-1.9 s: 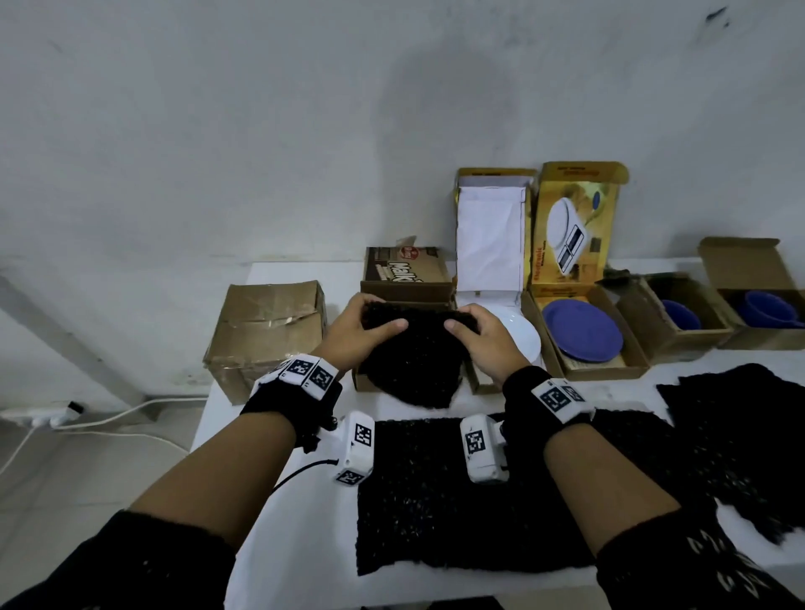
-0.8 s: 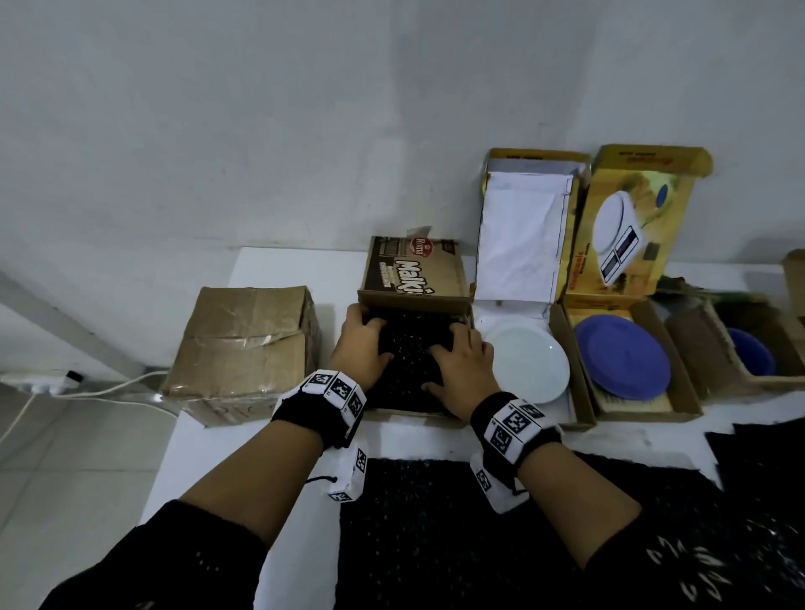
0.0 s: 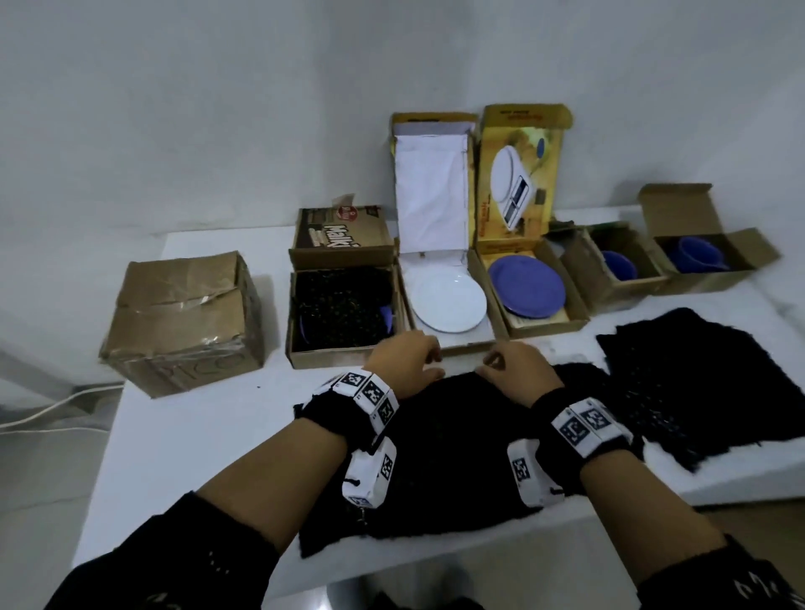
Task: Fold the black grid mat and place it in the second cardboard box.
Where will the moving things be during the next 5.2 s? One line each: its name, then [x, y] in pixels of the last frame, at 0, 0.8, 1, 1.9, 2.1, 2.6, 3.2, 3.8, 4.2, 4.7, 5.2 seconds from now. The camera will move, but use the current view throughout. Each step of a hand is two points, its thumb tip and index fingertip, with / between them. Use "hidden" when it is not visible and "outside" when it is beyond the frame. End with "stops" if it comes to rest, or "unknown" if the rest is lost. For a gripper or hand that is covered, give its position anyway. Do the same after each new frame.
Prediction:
black grid mat: [453, 455] [476, 441] [479, 439] [477, 444] [470, 431] [425, 394] [387, 325] [352, 329] [362, 312] [355, 293] [351, 308]
left hand: [444, 370]/[438, 358] [477, 394]/[463, 369] [480, 384]/[467, 368] [477, 372]/[473, 368] [485, 350]/[478, 355] [453, 306]/[445, 289] [366, 286]/[338, 241] [325, 281]/[305, 259] [329, 295]/[309, 263] [335, 282]/[289, 257] [315, 312]/[304, 286]
right hand: [475, 369]/[488, 366] [509, 435]/[515, 399] [515, 428]/[521, 395] [486, 412]/[510, 371] [477, 393]/[501, 360] [456, 319]/[460, 321] [434, 266]/[454, 252] [385, 319]/[401, 268] [391, 269]/[400, 269] [392, 277]/[420, 255] [375, 307]/[387, 280]

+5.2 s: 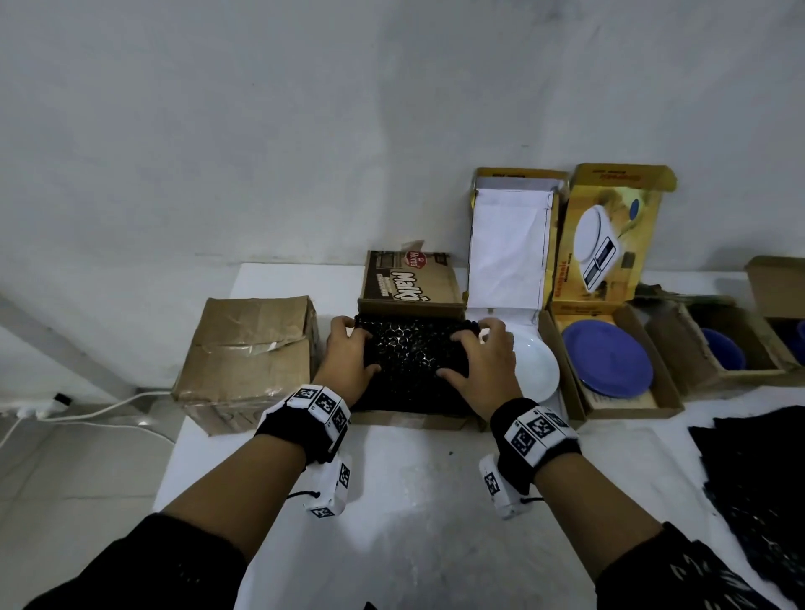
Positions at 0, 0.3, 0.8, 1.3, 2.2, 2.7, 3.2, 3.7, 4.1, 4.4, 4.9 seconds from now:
flat brown Malkist cardboard box: [410, 352] [410, 352] [410, 352] [410, 352] [410, 352] [410, 352] [410, 352] [410, 352] [429, 328] [431, 332] [419, 442]
left hand: [376, 365]/[368, 336] [384, 365]/[370, 344] [390, 385]/[371, 364] [389, 389]/[371, 363] [385, 384]/[372, 383] [392, 387]/[381, 348] [389, 391]/[381, 340] [374, 288]/[363, 277] [365, 283]/[357, 287] [349, 258]/[368, 278] [365, 362]/[363, 365]
right hand: [441, 370]/[455, 341] [421, 401]/[432, 390] [438, 396]/[442, 377] [448, 372]/[450, 340] [436, 398]/[440, 394] [435, 376]/[447, 348] [434, 392]/[436, 338] [459, 322]/[461, 325] [443, 303]/[446, 302] [466, 284]/[463, 284] [466, 365]/[468, 370]

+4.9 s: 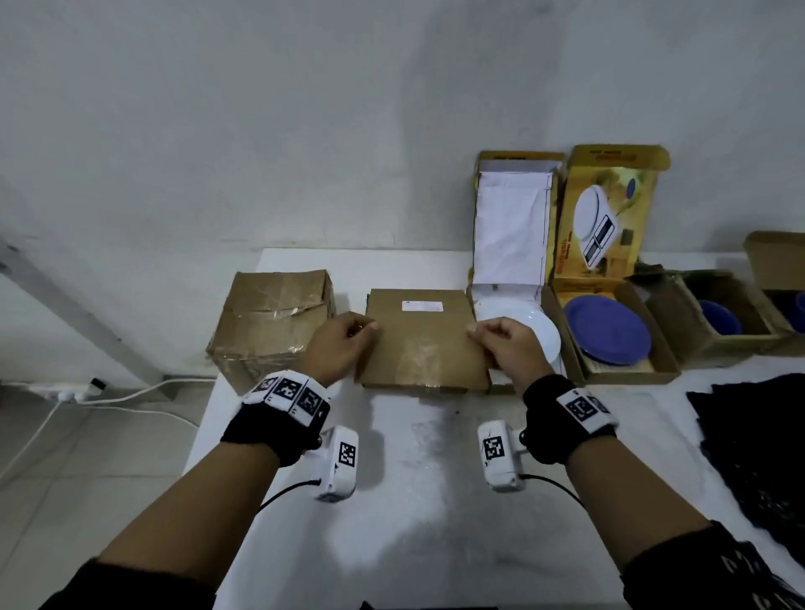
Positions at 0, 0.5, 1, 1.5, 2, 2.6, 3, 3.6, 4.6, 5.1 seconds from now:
flat brown Malkist cardboard box: [421, 342] [418, 353] [418, 311] [411, 299] [409, 297] [407, 299] [409, 299] [406, 297] [425, 336] [404, 328]
left hand: [377, 321]/[376, 326] [384, 361]/[374, 347] [372, 278]/[374, 280] [370, 254]/[371, 261] [373, 257]/[368, 261] [378, 267]/[351, 262] [379, 266]/[353, 273] [379, 262]/[357, 265] [389, 336]/[363, 314] [377, 368]/[356, 347]
right hand: [470, 325]/[471, 330] [464, 365]/[475, 361] [463, 267]/[470, 284] [443, 278]/[477, 275] [418, 277]/[422, 291] [434, 295]/[438, 306] [440, 299]/[454, 303] [418, 290]/[466, 262] [433, 354]/[473, 289] [427, 363]/[448, 329]

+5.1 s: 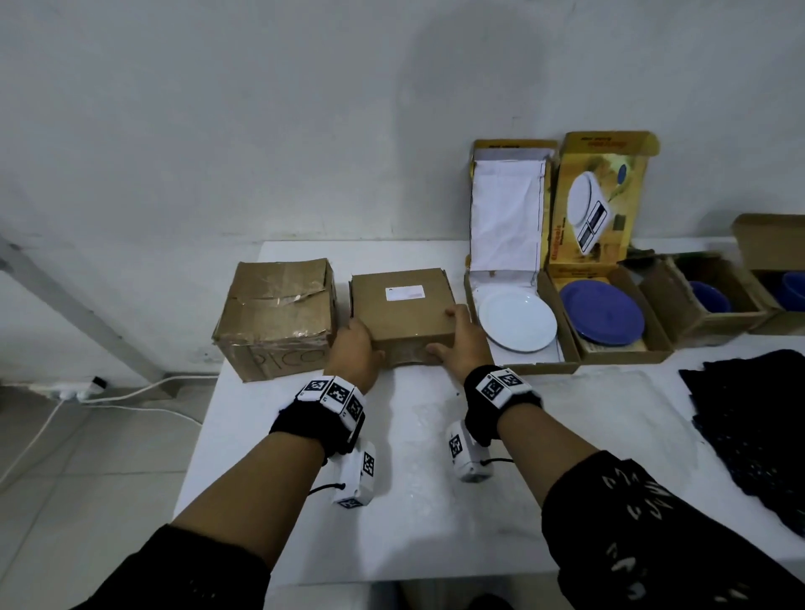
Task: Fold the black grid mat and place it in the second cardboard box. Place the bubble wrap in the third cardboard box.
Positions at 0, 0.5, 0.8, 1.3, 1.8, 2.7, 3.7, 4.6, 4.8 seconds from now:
clear bubble wrap sheet: hidden [515, 438] [515, 438] [534, 445] [532, 342] [510, 305] [516, 273] [495, 287] [494, 288]
left hand: [379, 352]/[358, 332] [479, 370]/[463, 354] [552, 436]/[534, 411] [568, 428]/[558, 430] [592, 360]/[551, 328] [521, 296]/[500, 300] [504, 301]/[479, 285] [490, 325]/[464, 311] [490, 326]/[463, 312]
right hand: [428, 346]/[447, 313] [521, 378]/[528, 366] [589, 462]/[601, 439] [598, 429]/[609, 428] [594, 339]/[599, 328] [543, 296]/[547, 302] [545, 259]/[546, 250] [529, 284]/[527, 287] [525, 292]/[521, 291]

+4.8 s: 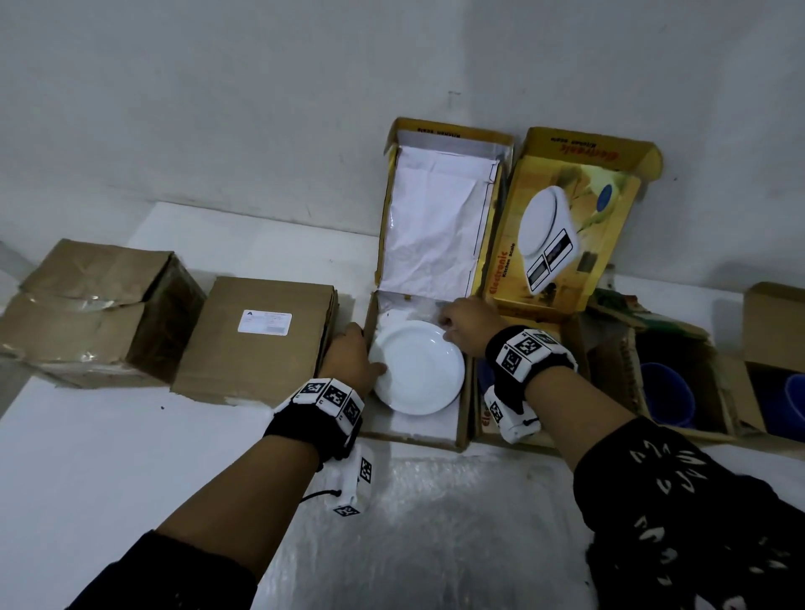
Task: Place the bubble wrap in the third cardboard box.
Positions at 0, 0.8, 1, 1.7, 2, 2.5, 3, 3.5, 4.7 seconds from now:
clear bubble wrap sheet: [434, 531] [434, 531] [434, 531] [404, 539] [414, 490] [408, 447] [418, 347] [414, 342] [424, 311]
left hand: [383, 366]/[359, 340] [384, 371]/[360, 329] [388, 416]/[382, 395] [394, 529]/[385, 535] [417, 516]/[407, 491] [415, 443]/[404, 429] [413, 347]/[414, 337] [408, 341]/[400, 285] [399, 330]/[400, 305]
right hand: [443, 329]/[443, 325] [444, 341]/[443, 315] [425, 406]/[436, 388] [391, 551]/[437, 520] [409, 530]/[420, 547] [403, 473]/[433, 417] [419, 356]/[427, 337] [419, 337]/[423, 323] [461, 363]/[473, 334]

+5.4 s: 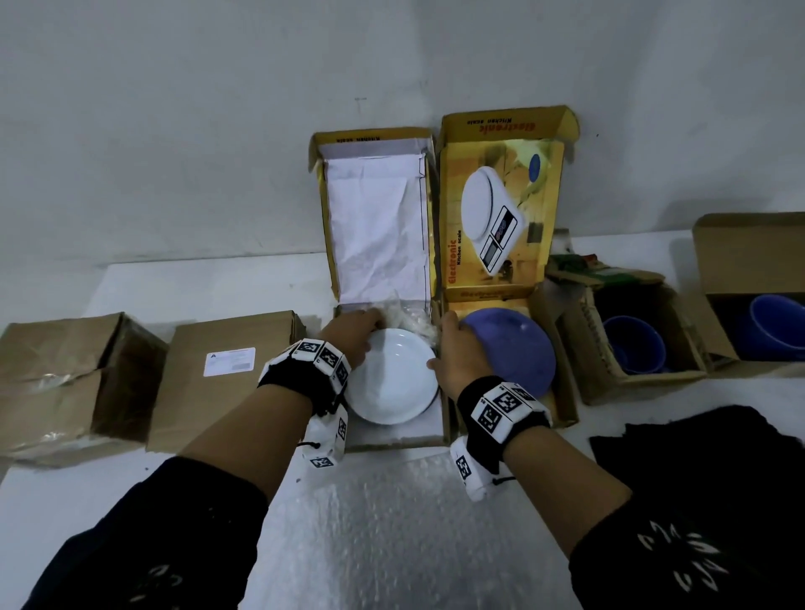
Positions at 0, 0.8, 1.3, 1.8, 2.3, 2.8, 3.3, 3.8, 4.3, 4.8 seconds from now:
clear bubble wrap sheet: [392, 316] [375, 320] stops
clear bubble wrap sheet: [402, 535] [402, 535] [403, 530] [434, 459] [406, 393] [401, 364] [402, 405] [398, 412] [396, 405] [417, 411]
left hand: [365, 340]/[378, 321] [386, 519]/[387, 464] [392, 523]/[402, 514] [406, 515]/[404, 477] [383, 417]/[348, 377] [390, 399]/[368, 366] [372, 430]/[362, 398] [380, 433]/[343, 408] [371, 434]/[352, 395] [392, 456]/[390, 434]
right hand: [440, 356]/[445, 328] [402, 554]/[442, 519] [388, 552]/[445, 482] [430, 471]/[449, 433] [407, 417]/[418, 400] [395, 398]/[408, 379] [408, 411]/[399, 396] [418, 431]/[415, 425] [428, 428]/[420, 432] [433, 414]/[434, 415]

